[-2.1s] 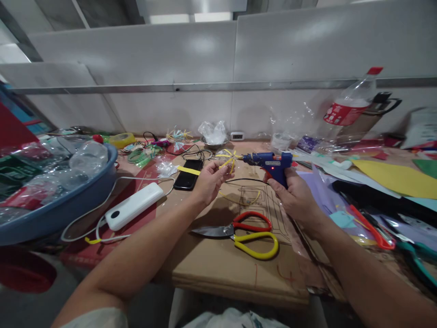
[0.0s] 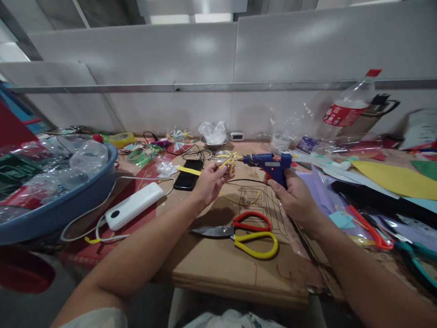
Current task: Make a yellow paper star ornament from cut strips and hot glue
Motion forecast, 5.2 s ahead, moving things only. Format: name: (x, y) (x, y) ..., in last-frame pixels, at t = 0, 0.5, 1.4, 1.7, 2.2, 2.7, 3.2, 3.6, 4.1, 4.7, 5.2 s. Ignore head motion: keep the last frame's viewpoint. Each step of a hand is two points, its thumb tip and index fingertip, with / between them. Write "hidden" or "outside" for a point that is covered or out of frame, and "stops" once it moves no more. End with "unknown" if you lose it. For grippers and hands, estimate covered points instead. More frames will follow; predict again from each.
blue hot glue gun: (272, 163) (273, 163) (275, 177) stops
yellow paper strip star: (229, 159) (228, 159) (216, 153) (215, 152) (228, 159) (236, 166) stops
left hand: (229, 166)/(226, 165) (228, 165)/(225, 164) (212, 158)/(210, 157) (212, 158)/(210, 156) (224, 165)/(220, 164) (234, 171)/(230, 169) stops
right hand: (269, 179)/(267, 174) (269, 179)/(267, 173) (242, 186)/(242, 185) (225, 197)/(225, 197) (254, 163)/(255, 164) (255, 165)/(252, 165) (255, 167)/(248, 166) (251, 170)/(244, 169) (251, 172)/(240, 167) (248, 171)/(243, 164) (246, 172)/(243, 164)

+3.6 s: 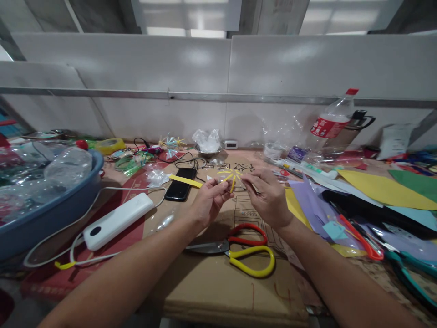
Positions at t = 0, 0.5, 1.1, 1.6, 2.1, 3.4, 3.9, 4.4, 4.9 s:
yellow paper strip star: (233, 176) (233, 176) (232, 177) (232, 178) (232, 177) (210, 164) (208, 164) (211, 168) (218, 162)
left hand: (229, 184)/(225, 179) (230, 184)/(226, 181) (229, 183)/(226, 180) (229, 182)/(226, 179) (227, 182)/(226, 179) (205, 166)/(204, 164) (207, 167)/(204, 165) (207, 168)/(208, 164) (211, 164)/(213, 162)
right hand: (246, 181)/(239, 179) (246, 182)/(235, 177) (243, 182)/(238, 175) (241, 183)/(237, 175) (241, 184)/(237, 175) (303, 267)/(294, 283) unknown

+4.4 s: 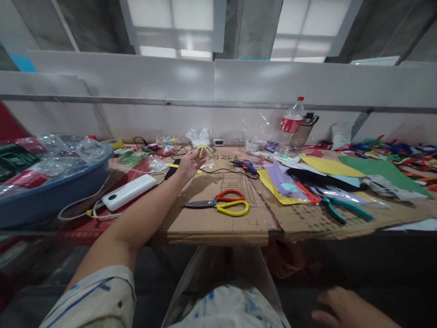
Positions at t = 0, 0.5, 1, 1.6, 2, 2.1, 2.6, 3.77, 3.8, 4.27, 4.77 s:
yellow paper strip star: (202, 150) (208, 146) (210, 143) (208, 147) (211, 154) (212, 155) (214, 162) (214, 155) (214, 157) (218, 165) (219, 162)
long thin yellow paper strip: hidden hidden hidden (216, 163) (225, 152) (229, 145) hidden hidden hidden hidden (222, 146)
left hand: (199, 150)/(200, 148) (203, 148)/(204, 146) (207, 149)/(206, 148) (208, 150)/(204, 151) (209, 153)/(210, 153) (211, 155)/(212, 155) (214, 161)/(215, 162) (213, 160)/(209, 154) (214, 161)/(211, 155) (215, 165)/(215, 163) (210, 164)/(210, 161)
right hand: (314, 305)/(325, 318) (258, 257)/(246, 247) (228, 151)/(228, 152) (216, 161)/(215, 166) (231, 146)/(221, 155) (232, 145)/(222, 152) (225, 156)/(224, 155) (233, 146)/(223, 148) (234, 145)/(224, 147) (235, 144)/(229, 146) (244, 154)/(245, 155)

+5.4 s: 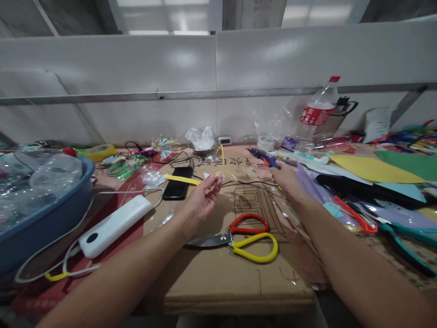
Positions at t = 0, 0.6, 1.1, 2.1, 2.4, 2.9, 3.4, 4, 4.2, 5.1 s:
blue hot glue gun: (266, 159) (256, 157) (248, 168) (250, 168) stops
yellow paper strip star: (224, 173) (214, 168) stops
long thin yellow paper strip: (223, 155) (213, 151) (214, 152) (214, 160) hidden hidden hidden hidden hidden hidden
left hand: (214, 177)/(213, 176) (207, 173)/(205, 172) (208, 173)/(206, 172) (211, 174)/(208, 171) (211, 174)/(207, 171) (212, 174)/(207, 171) (213, 173)/(206, 168) stops
right hand: (266, 169)/(265, 168) (251, 170)/(248, 167) (247, 180)/(243, 169) (248, 180)/(244, 168) stops

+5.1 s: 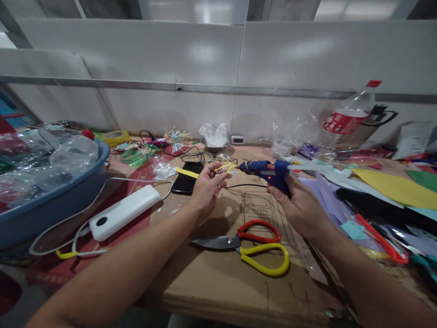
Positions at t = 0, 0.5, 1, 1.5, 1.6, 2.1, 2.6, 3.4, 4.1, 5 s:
yellow paper strip star: (228, 167) (229, 167) (230, 167) (231, 168) (231, 168) (233, 169) (238, 174) (251, 185) (244, 178) (244, 177)
long thin yellow paper strip: hidden hidden hidden hidden hidden (233, 157) (240, 161) (254, 169) (268, 162) (273, 171)
left hand: (229, 173)/(220, 165) (229, 174)/(221, 165) (232, 175)/(222, 166) (233, 178)/(223, 166) (233, 178)/(224, 166) (234, 179)/(226, 168) (236, 182)/(229, 170) (247, 197)/(241, 176) (242, 186)/(238, 177) (241, 182)/(239, 178)
right hand: (270, 186)/(264, 171) (270, 185)/(266, 172) (271, 185)/(267, 171) (271, 185)/(267, 169) (271, 185)/(267, 171) (274, 181)/(270, 174) (273, 167)/(277, 174) (256, 175)/(252, 172) (258, 178)/(257, 177) (259, 181)/(258, 183)

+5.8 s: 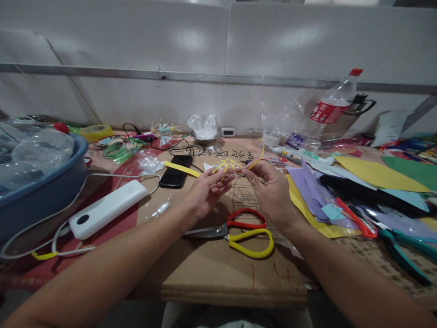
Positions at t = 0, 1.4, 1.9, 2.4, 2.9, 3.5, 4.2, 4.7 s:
yellow paper strip star: (229, 167) (231, 163) (227, 161) (225, 161) (226, 161) (233, 169) (224, 185) (228, 192)
long thin yellow paper strip: (258, 159) (244, 194) (239, 192) (250, 199) (268, 189) (258, 214) (257, 220) (258, 171)
left hand: (226, 172)/(227, 168) (227, 168)/(227, 166) (223, 166)/(226, 165) (223, 166)/(226, 166) (220, 165)/(223, 164) (229, 168)/(227, 179) (232, 183)/(238, 178) (239, 192)/(241, 188)
right hand: (242, 170)/(242, 174) (251, 199)/(247, 158) (236, 198)/(238, 161) (236, 197)/(238, 161) (257, 173)/(255, 155) (249, 172)/(245, 168) (239, 191)/(241, 177) (245, 177)/(246, 179)

